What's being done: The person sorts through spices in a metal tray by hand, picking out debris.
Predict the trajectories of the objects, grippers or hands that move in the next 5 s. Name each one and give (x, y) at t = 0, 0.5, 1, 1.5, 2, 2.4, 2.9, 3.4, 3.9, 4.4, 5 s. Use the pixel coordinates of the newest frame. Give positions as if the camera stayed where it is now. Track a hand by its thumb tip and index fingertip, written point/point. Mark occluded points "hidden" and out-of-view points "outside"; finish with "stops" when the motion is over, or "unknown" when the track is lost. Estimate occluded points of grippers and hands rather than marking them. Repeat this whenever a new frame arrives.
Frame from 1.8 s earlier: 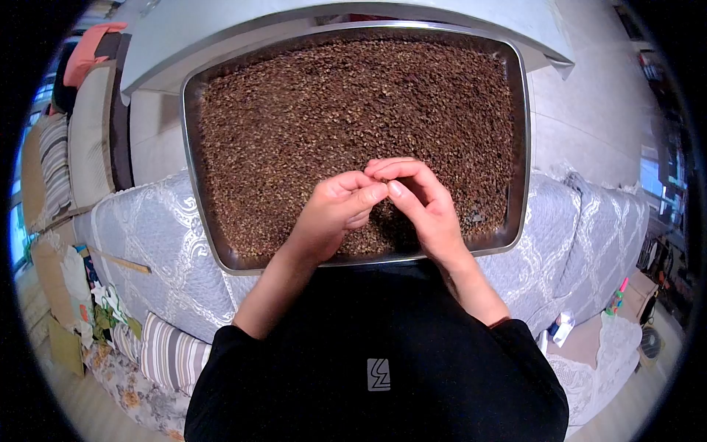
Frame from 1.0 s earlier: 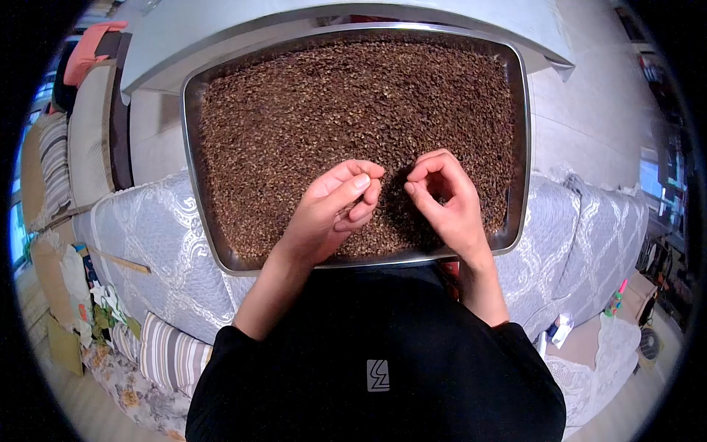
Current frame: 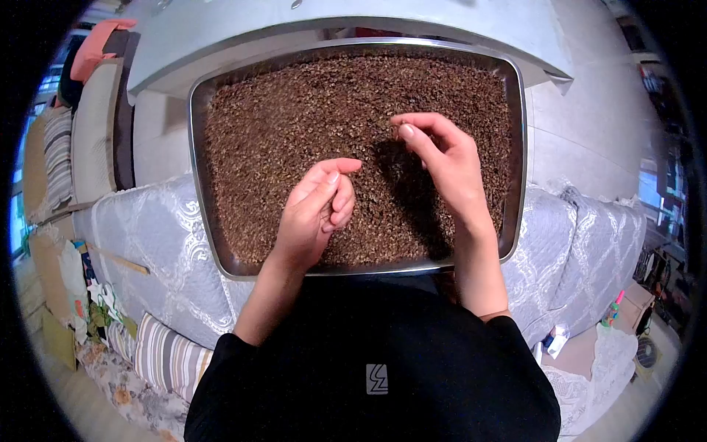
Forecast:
bunch of thin spice stems: (327, 211) hidden hidden hidden (311, 220) (305, 212) hidden hidden hidden hidden (301, 221)
small peppercorn sprig: (397, 128) (372, 162) (378, 184) (374, 196) hidden hidden hidden hidden hidden hidden hidden
small peppercorn sprig: hidden hidden hidden hidden hidden hidden (400, 165) (400, 179) (376, 193) hidden hidden
left hand: (333, 170)/(358, 167) (366, 171)/(367, 167) (368, 189)/(366, 191) (368, 200)/(367, 198) (309, 206)/(317, 212) (295, 207)/(307, 206) (302, 196)/(306, 207) (363, 188)/(378, 176) (365, 198)/(372, 194) (339, 219)/(330, 235) (298, 195)/(308, 205)
right hand: (404, 130)/(398, 122) (379, 166)/(375, 153) (385, 178)/(376, 176) (379, 195)/(379, 196) (389, 153)/(388, 143) (390, 156)/(394, 147) (404, 165)/(404, 163) (406, 179)/(405, 140) (378, 200)/(375, 176) (407, 185)/(405, 181) (390, 183)/(392, 175)

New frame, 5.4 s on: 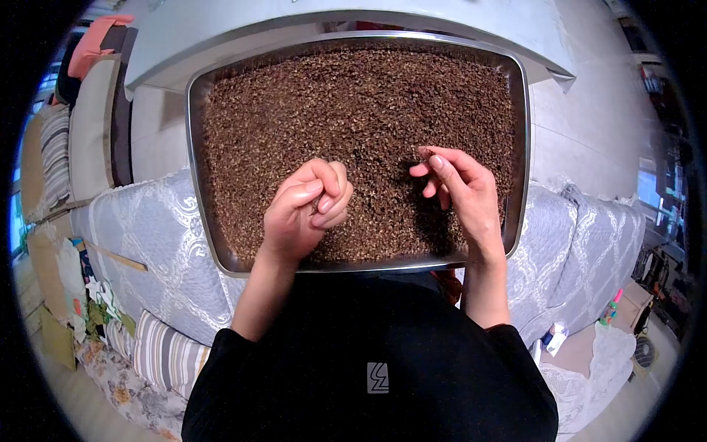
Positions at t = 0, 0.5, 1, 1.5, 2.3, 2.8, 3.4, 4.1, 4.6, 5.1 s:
bunch of thin spice stems: (316, 203) hidden hidden hidden (331, 219) hidden hidden hidden hidden hidden
small peppercorn sprig: (424, 156) (395, 176) (377, 187) (377, 187) hidden hidden hidden hidden hidden hidden
small peppercorn sprig: hidden hidden hidden hidden hidden hidden (397, 180) (391, 181) (385, 194) (378, 193)
left hand: (317, 181)/(329, 192) (379, 185)/(381, 177) (375, 189)/(370, 188) (367, 186)/(366, 185) (352, 195)/(347, 199) (303, 185)/(301, 222) (308, 191)/(315, 213) (381, 192)/(379, 180) (377, 196)/(378, 196) (372, 191)/(373, 195)
right hand: (435, 160)/(423, 154) (403, 182)/(395, 170) (385, 192)/(384, 181) (384, 199)/(386, 179) (420, 188)/(425, 177) (412, 188)/(414, 178) (405, 184)/(408, 177) (396, 184)/(397, 173) (390, 189)/(388, 194) (383, 196)/(382, 187)

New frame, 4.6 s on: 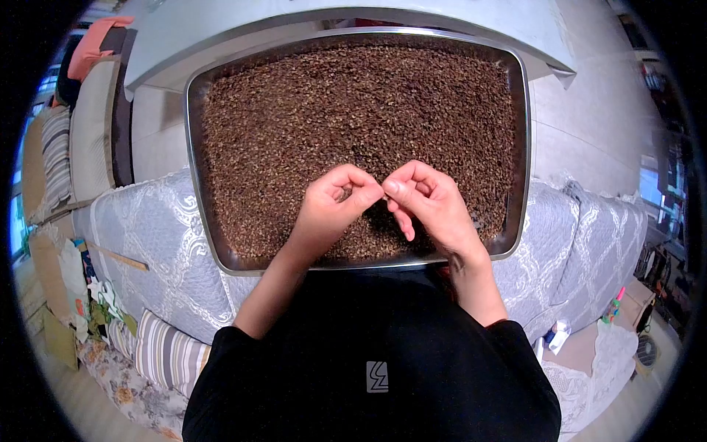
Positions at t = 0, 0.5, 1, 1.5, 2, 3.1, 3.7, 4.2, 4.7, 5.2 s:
bunch of thin spice stems: hidden hidden (326, 209) (347, 209) hidden hidden (281, 212) hidden hidden hidden
small peppercorn sprig: (383, 190) (377, 189) (400, 186) (403, 184) (383, 185) hidden hidden hidden hidden hidden
small peppercorn sprig: hidden hidden hidden hidden hidden hidden (364, 153) (406, 157) (377, 173) (375, 183)
left hand: (375, 192)/(377, 192) (371, 188)/(371, 192) (343, 180)/(340, 195) (344, 196)/(360, 199) (379, 182)/(377, 189) (305, 170)/(312, 183) (284, 188)/(283, 198) (351, 189)/(360, 177) (374, 181)/(370, 175) (366, 181)/(369, 182)
right hand: (389, 184)/(386, 190) (381, 192)/(380, 183) (407, 184)/(403, 178) (412, 182)/(394, 179) (388, 196)/(390, 188) (394, 197)/(396, 188) (377, 155)/(380, 148) (412, 158)/(395, 148) (385, 180)/(384, 171) (381, 186)/(379, 177)

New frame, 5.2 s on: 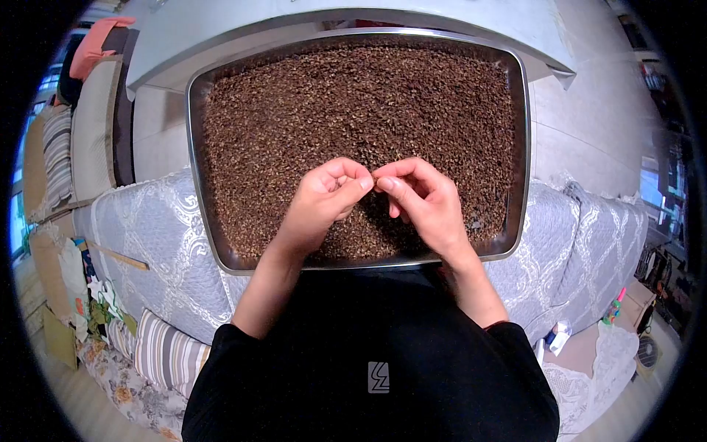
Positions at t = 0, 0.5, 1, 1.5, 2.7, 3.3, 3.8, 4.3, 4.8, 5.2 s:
bunch of thin spice stems: hidden hidden (309, 200) hidden hidden hidden (277, 178) (273, 187) (270, 189) hidden
small peppercorn sprig: hidden hidden hidden hidden (387, 154) (388, 169) hidden hidden hidden hidden
small peppercorn sprig: hidden hidden hidden hidden hidden hidden hidden hidden (373, 155) (384, 172)
left hand: (365, 179)/(369, 181) (368, 182)/(366, 181) (319, 170)/(325, 181) (346, 173)/(348, 178) (336, 175)/(344, 189) (378, 180)/(376, 169) (276, 144)/(274, 164) (254, 148)/(251, 143) (264, 154)/(275, 151) (373, 176)/(383, 176)
right hand: (381, 184)/(379, 176) (384, 190)/(388, 180) (393, 184)/(396, 181) (383, 189)/(390, 169) (394, 161)/(389, 148) (391, 179)/(389, 162) (397, 163)/(394, 151) (392, 163)/(392, 154) (379, 155)/(387, 156) (393, 162)/(384, 163)

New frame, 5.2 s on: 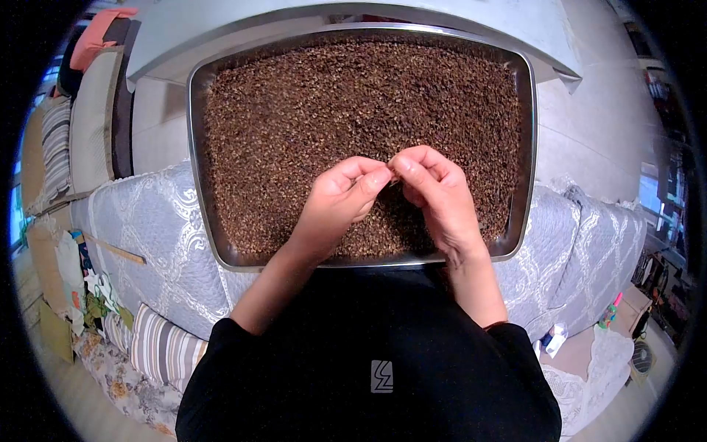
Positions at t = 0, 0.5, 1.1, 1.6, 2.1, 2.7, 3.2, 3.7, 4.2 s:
bunch of thin spice stems: hidden hidden hidden (303, 210) (289, 204) hidden hidden hidden hidden
small peppercorn sprig: hidden hidden hidden hidden (363, 152) (379, 168) (386, 185) (398, 178) (384, 191)
left hand: (381, 174)/(391, 175) (373, 169)/(378, 167) (305, 162)/(313, 166) (307, 196)/(312, 189) (286, 165)/(296, 191) (376, 177)/(376, 161) (371, 182)/(378, 186) (377, 188)/(381, 199) (378, 190)/(379, 206)
right hand: (402, 162)/(392, 162) (382, 180)/(379, 175) (410, 196)/(413, 199) (400, 175)/(393, 160) (378, 154)/(377, 147) (380, 180)/(382, 173) (393, 182)/(386, 161) (410, 174)/(399, 172) (390, 196)/(388, 191)

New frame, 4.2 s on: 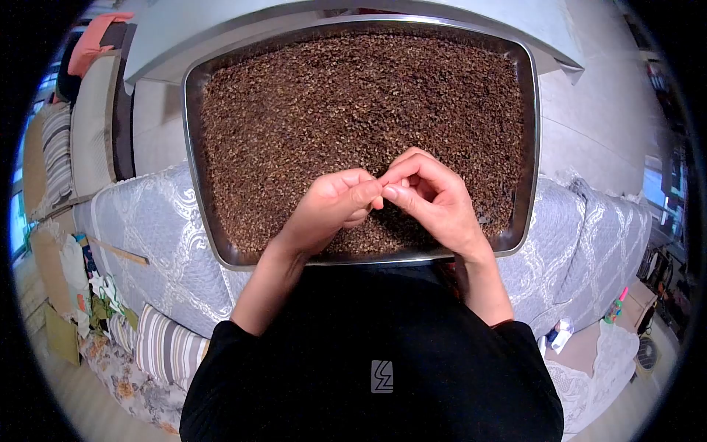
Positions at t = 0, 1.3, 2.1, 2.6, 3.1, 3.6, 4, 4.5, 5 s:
bunch of thin spice stems: hidden hidden (327, 203) (347, 203) (324, 199) hidden hidden hidden hidden
small peppercorn sprig: hidden hidden hidden hidden (396, 143) (395, 158) (388, 173) (383, 170) (377, 167)
left hand: (374, 185)/(376, 201) (333, 191)/(337, 207) (337, 181)/(339, 194) (348, 166)/(370, 187) (334, 165)/(357, 157) (379, 168)/(388, 159) (378, 171)/(379, 170) (363, 163)/(365, 165) (368, 166)/(372, 173)
right hand: (386, 191)/(385, 186) (413, 177)/(415, 169) (414, 155)/(413, 151) (382, 179)/(388, 164) (404, 145)/(403, 140) (403, 158)/(390, 139) (399, 172)/(393, 169) (402, 176)/(395, 172) (385, 177)/(388, 163)

